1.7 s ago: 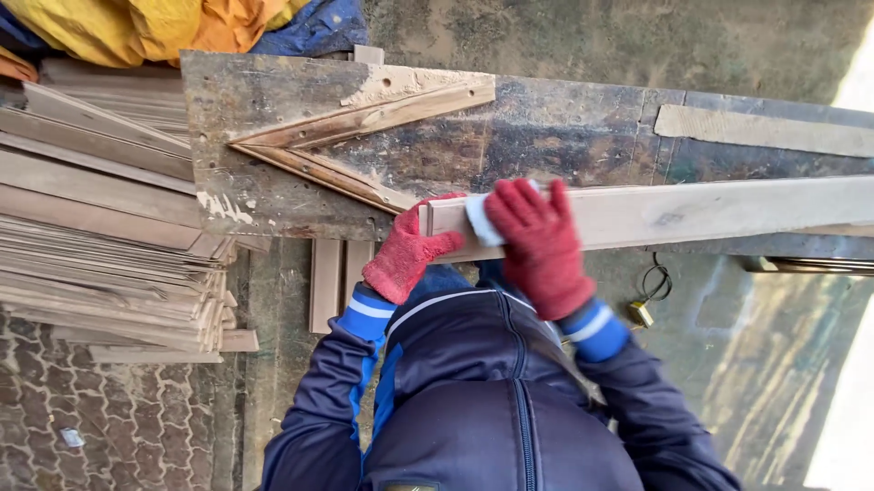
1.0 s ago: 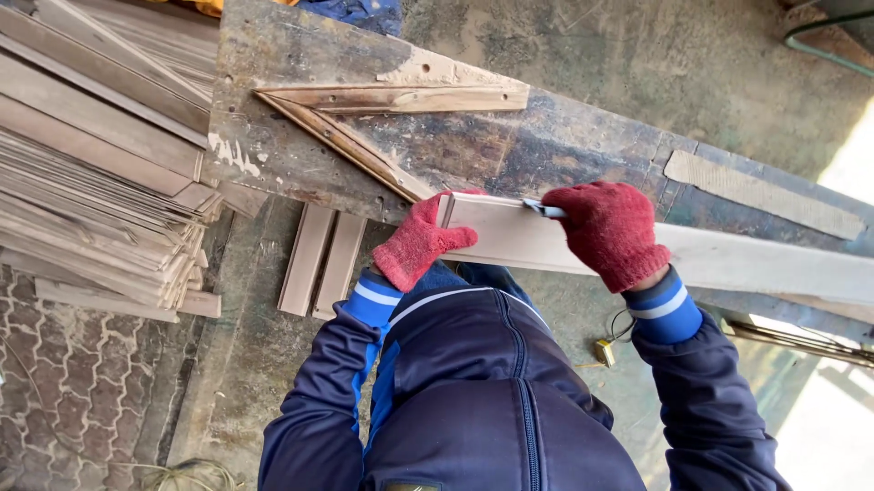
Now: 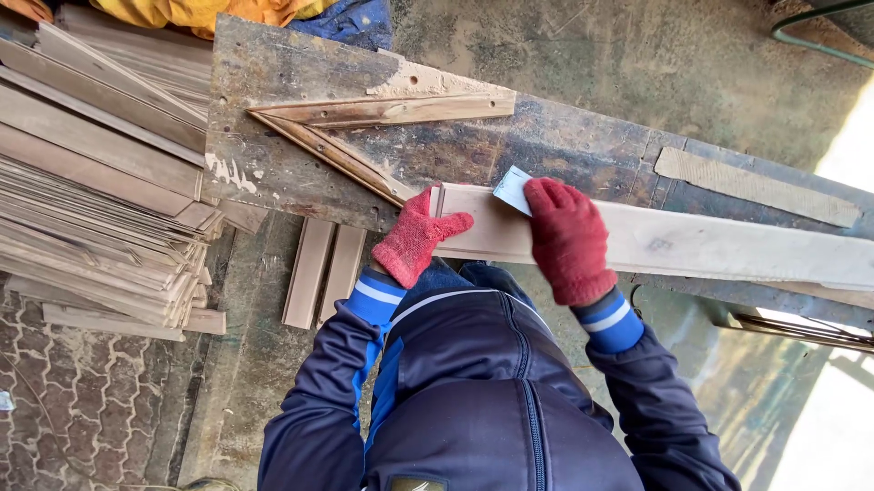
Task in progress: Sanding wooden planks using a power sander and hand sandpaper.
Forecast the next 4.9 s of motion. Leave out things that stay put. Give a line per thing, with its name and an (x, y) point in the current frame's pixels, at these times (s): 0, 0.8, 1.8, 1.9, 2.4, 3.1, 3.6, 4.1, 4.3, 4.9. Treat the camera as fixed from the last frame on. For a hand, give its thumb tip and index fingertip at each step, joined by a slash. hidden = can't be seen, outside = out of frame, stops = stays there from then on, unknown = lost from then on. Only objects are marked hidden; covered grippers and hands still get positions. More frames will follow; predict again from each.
long pale wooden plank: (690, 245) (668, 254) (666, 255) (667, 256) (670, 243) (693, 251) (743, 254) (697, 252) (733, 259) (687, 260)
small folded sandpaper piece: (515, 191) (498, 212) (487, 200) (466, 208) (530, 202) (519, 210) (628, 204) (555, 223) (631, 214) (489, 213)
left hand: (488, 218)/(469, 199) (490, 222)/(460, 191) (479, 211)/(464, 193) (478, 212)/(464, 197) (470, 213)/(454, 194) (469, 216)/(445, 197) (464, 223)/(440, 198) (456, 219)/(428, 198) (451, 217)/(425, 192) (465, 220)/(438, 195)
right hand: (521, 223)/(528, 180) (533, 236)/(487, 194) (500, 203)/(494, 196) (492, 205)/(479, 199) (547, 204)/(526, 198) (552, 207)/(533, 209) (631, 208)/(625, 201) (584, 221)/(564, 211) (627, 222)/(622, 211) (522, 209)/(511, 214)

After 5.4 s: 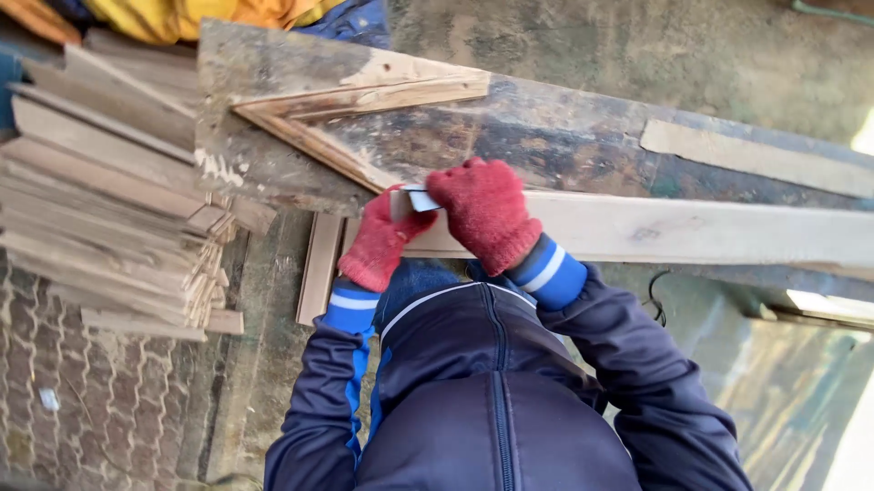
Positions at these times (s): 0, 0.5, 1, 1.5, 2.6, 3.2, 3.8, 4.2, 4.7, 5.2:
long pale wooden plank: (669, 232) (626, 196) (642, 195) (603, 215) (616, 199) (588, 154) (580, 137) (593, 146) (636, 175) (619, 177)
small folded sandpaper piece: (418, 200) (630, 149) (515, 189) (617, 189) (451, 214) (395, 161) (368, 149) (390, 183) (484, 187) (444, 191)
left hand: (442, 209)/(428, 189) (358, 222)/(350, 195) (331, 226)/(303, 198) (315, 232)/(293, 205) (366, 120)/(451, 123) (358, 117)/(419, 115) (309, 106)/(386, 97) (324, 93)/(394, 87) (419, 104)/(427, 78) (375, 80)/(419, 82)
right hand: (459, 191)/(446, 199) (632, 151)/(622, 135) (550, 180)/(529, 178) (637, 193)/(617, 182) (422, 215)/(471, 154) (391, 180)/(399, 139) (362, 161)/(363, 115) (394, 194)/(402, 146) (481, 187)/(476, 176) (454, 201)/(437, 182)

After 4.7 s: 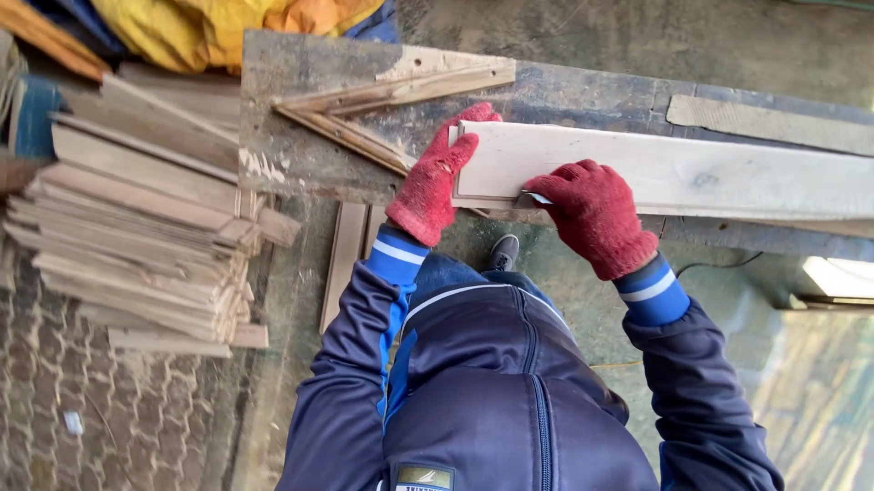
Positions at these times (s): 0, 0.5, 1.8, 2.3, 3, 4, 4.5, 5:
long pale wooden plank: (690, 177) (673, 180) (678, 168) (697, 163) (747, 121) (754, 142) (770, 140) (795, 138)
small folded sandpaper piece: (535, 198) (498, 204) (459, 212) (449, 212) (630, 177) (596, 191) (766, 171) (665, 184)
left hand: (474, 127)/(477, 102) (433, 109)/(471, 106) (400, 127)/(453, 116) (401, 129)/(451, 119) (449, 146)/(433, 120) (465, 149)/(449, 134) (544, 135)/(544, 112) (648, 143)/(654, 111)
right hand: (532, 198)/(528, 189) (507, 213)/(492, 197) (480, 210)/(462, 204) (473, 211)/(462, 206) (649, 173)/(633, 174) (628, 191)/(615, 189) (762, 171)/(768, 168) (690, 177)/(684, 179)

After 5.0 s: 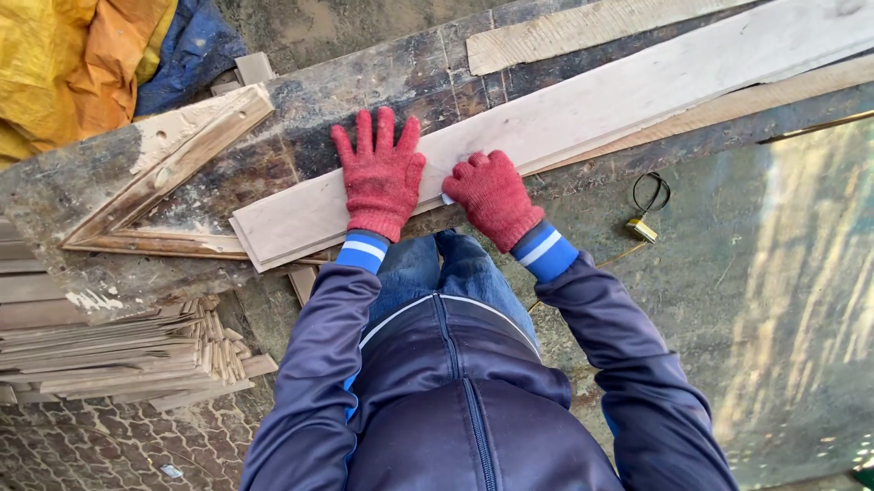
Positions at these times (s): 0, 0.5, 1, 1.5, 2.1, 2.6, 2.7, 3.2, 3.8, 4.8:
long pale wooden plank: (567, 120) (583, 117) (542, 151) (542, 154) (534, 153) (534, 154) (533, 154) (533, 151) (524, 147) (502, 127)
small folded sandpaper piece: (448, 198) (510, 179) (565, 182) (609, 166) (553, 184) (553, 186) (600, 173) (624, 159) (606, 158) (439, 145)
left hand: (421, 157)/(415, 122) (430, 160)/(414, 116) (397, 155)/(368, 111) (405, 146)/(369, 106) (403, 145)/(371, 104) (404, 143)/(371, 104) (402, 145)/(369, 106) (400, 144)/(369, 106) (392, 135)/(377, 136) (360, 133)/(342, 114)
right hand: (474, 184)/(464, 189) (529, 166)/(520, 175) (575, 171)/(570, 179) (623, 168)/(619, 157) (579, 176)/(569, 174) (580, 179)/(565, 171) (621, 167)/(599, 160) (634, 155)/(622, 150) (615, 156)/(604, 157) (460, 132)/(450, 139)

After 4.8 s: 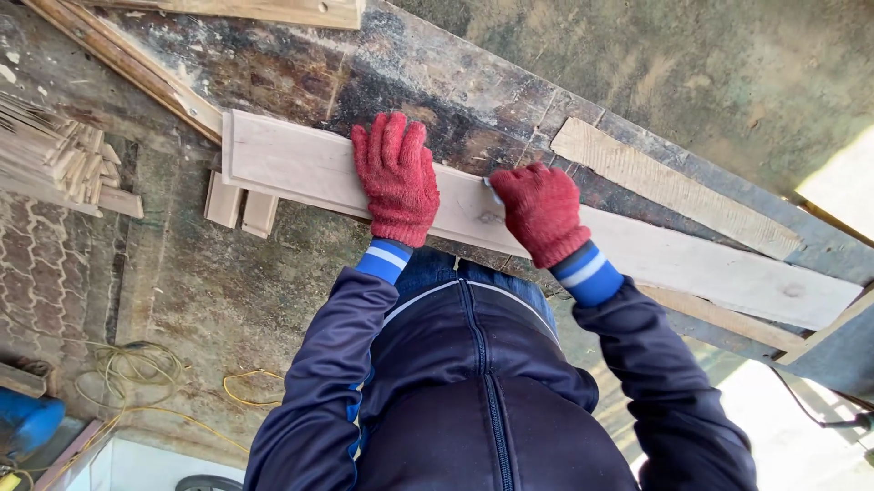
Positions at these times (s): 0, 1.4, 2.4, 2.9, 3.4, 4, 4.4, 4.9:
long pale wooden plank: (580, 235) (550, 207) (557, 226) (560, 220) (571, 225) (572, 240) stops
small folded sandpaper piece: (492, 188) (449, 161) (547, 186) (556, 189) (515, 182) (606, 216) (607, 215) (633, 215)
left hand: (426, 147)/(421, 121) (417, 145)/(399, 113) (439, 139)/(414, 108) (438, 137)/(414, 108) (437, 138)/(413, 107) (442, 139)/(422, 109) (525, 177)/(530, 146) (530, 176)/(530, 141)
right hand: (519, 188)/(506, 190) (478, 161)/(462, 170) (571, 191)/(553, 184) (579, 202)/(572, 197) (542, 197)/(529, 190) (632, 224)/(614, 214) (620, 217)/(614, 216) (651, 221)/(641, 222)

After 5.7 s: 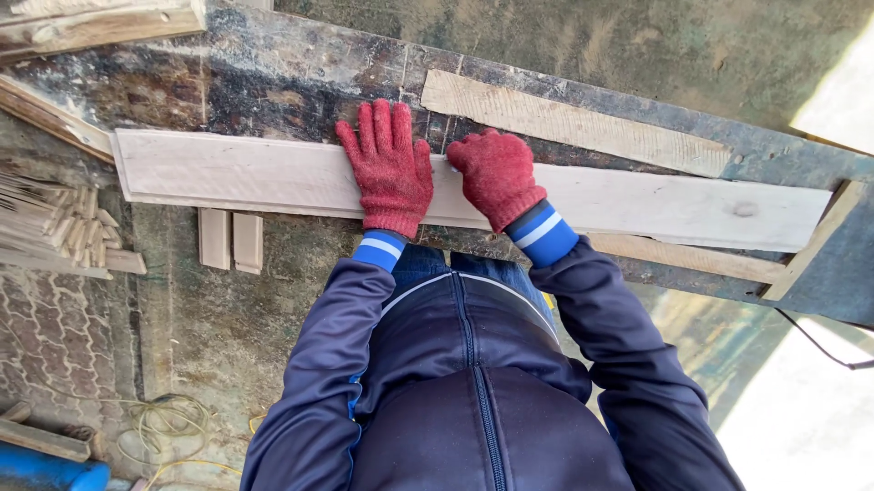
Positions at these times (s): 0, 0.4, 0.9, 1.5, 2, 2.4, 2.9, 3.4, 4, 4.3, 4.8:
long pale wooden plank: (485, 194) (479, 195) (489, 185) (488, 181) (483, 176) (486, 183) (505, 187) (514, 183) (524, 174) (525, 172) (532, 169)
small folded sandpaper piece: (451, 162) (488, 172) (589, 149) (623, 148) (611, 210) hidden hidden hidden hidden hidden hidden
left hand: (425, 138)/(402, 105) (422, 141)/(401, 105) (412, 137)/(390, 102) (421, 135)/(401, 99) (516, 144)/(504, 98) (524, 150)/(514, 106) (519, 150)/(514, 109) (519, 159)/(531, 128) (527, 150)/(530, 122) stops
right hand: (475, 156)/(464, 164) (515, 167)/(497, 170) (613, 145)/(595, 149) (639, 155)/(630, 151) (630, 223)/(620, 210) (542, 224)/(538, 221) (654, 229)/(648, 217) (702, 206)/(690, 205) (676, 201)/(669, 197) (722, 200)/(709, 199) (736, 198)/(725, 193)

